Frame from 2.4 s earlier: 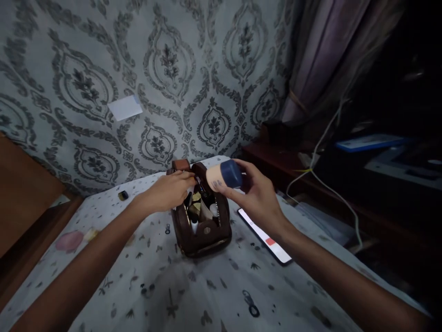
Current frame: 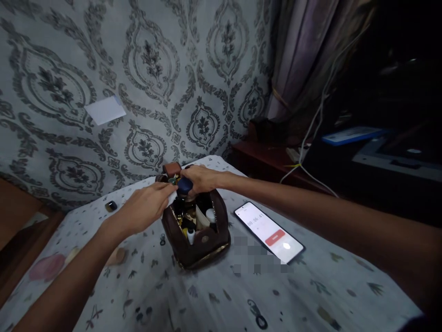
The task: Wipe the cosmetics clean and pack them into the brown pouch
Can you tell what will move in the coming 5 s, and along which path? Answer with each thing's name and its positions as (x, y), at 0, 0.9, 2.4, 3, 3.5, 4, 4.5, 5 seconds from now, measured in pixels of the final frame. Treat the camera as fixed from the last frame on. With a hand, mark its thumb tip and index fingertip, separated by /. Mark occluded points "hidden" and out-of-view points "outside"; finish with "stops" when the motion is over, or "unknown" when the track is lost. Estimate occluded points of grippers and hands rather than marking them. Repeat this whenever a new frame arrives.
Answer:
left hand: (165, 197)/(178, 190) (172, 188)/(173, 190) (168, 187)/(171, 188) (167, 187)/(171, 189) (167, 188)/(171, 189) (167, 187)/(170, 190) (165, 191)/(184, 192) (178, 197)/(181, 198)
right hand: (189, 196)/(182, 181) (188, 204)/(183, 188) (200, 192)/(179, 181) (182, 182)/(179, 181) (180, 183)/(170, 178) (177, 182)/(172, 178) (193, 197)/(184, 190) (191, 196)/(184, 189)

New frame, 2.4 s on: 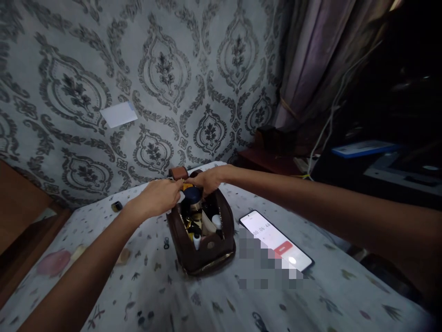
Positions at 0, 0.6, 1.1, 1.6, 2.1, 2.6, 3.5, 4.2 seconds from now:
left hand: (176, 191)/(178, 192) (176, 191)/(178, 193) (175, 191)/(178, 193) (175, 191)/(177, 194) (173, 194)/(191, 197) (186, 201)/(188, 202) (182, 199)/(185, 200) (184, 200)/(186, 199)
right hand: (206, 197)/(186, 185) (188, 186)/(186, 185) (186, 187)/(177, 182) (184, 186)/(179, 182) (199, 201)/(191, 195) (197, 200)/(191, 193) (205, 217)/(201, 226) (202, 193)/(199, 198)

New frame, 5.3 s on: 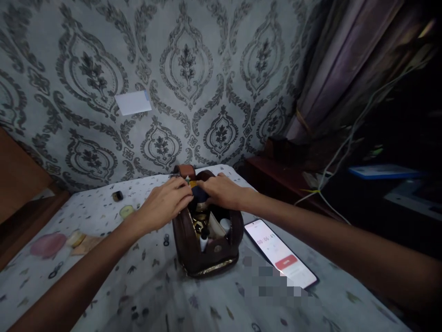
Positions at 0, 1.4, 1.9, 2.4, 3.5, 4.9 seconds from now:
small black-lidded jar: (117, 196) (117, 196) (117, 196) (117, 196) (117, 196) (110, 220)
right hand: (207, 197)/(201, 192) (221, 208)/(222, 216) (221, 207)/(218, 216) unknown

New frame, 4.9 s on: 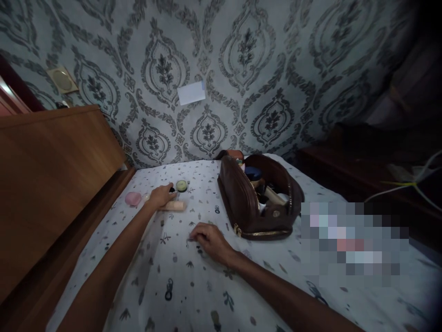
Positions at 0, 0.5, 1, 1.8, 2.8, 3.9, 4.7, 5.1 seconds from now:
white wipe: hidden (175, 194) (173, 203) (169, 223) (170, 224) (153, 233) (149, 225) (170, 228)
green jar with dark lid: (182, 185) (182, 185) (183, 186) (166, 209) (173, 227) (166, 226) (159, 221) (172, 233)
left hand: (175, 193)/(173, 190) (175, 186)/(171, 188) (186, 189)/(182, 182) (170, 215)/(163, 205) (166, 228)/(171, 227) (153, 244)/(156, 222) (159, 226)/(156, 214) (171, 233)/(173, 219)
right hand: (198, 236)/(189, 240) (199, 237)/(189, 241) (199, 239)/(188, 242) (179, 220)/(176, 217) (166, 232)/(166, 224) (163, 238)/(162, 225) (162, 223)/(160, 220) (172, 227)/(171, 223)

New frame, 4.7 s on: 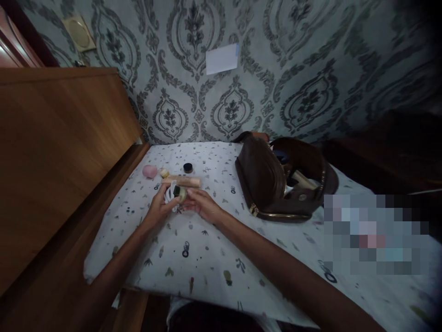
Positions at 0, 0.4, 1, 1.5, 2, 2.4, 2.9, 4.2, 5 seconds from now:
white wipe: (170, 195) (190, 199) (187, 204) (182, 199) (187, 204) (177, 201) (154, 170) (180, 210) (194, 214)
green jar with dark lid: (180, 193) (194, 204) (193, 199) (188, 198) (193, 200) (184, 195) (182, 199) (185, 197) (185, 197)
round pink container: (150, 172) (150, 172) (150, 172) (150, 172) (150, 172) (150, 172) hidden (197, 208) (197, 216)
left hand: (180, 196)/(176, 186) (192, 204)/(193, 192) (190, 194)/(189, 197) (194, 201)/(188, 193) (189, 196)/(188, 197) (178, 187)/(177, 198) (155, 170)/(157, 165) (188, 201)/(190, 191) (204, 194)/(206, 203)
right hand: (184, 194)/(180, 192) (196, 199)/(192, 195) (197, 200)/(196, 193) (195, 201)/(191, 203) (186, 208)/(188, 192) (177, 202)/(181, 191) (181, 207)/(183, 195) (194, 223)/(196, 203) (196, 235)/(198, 208)

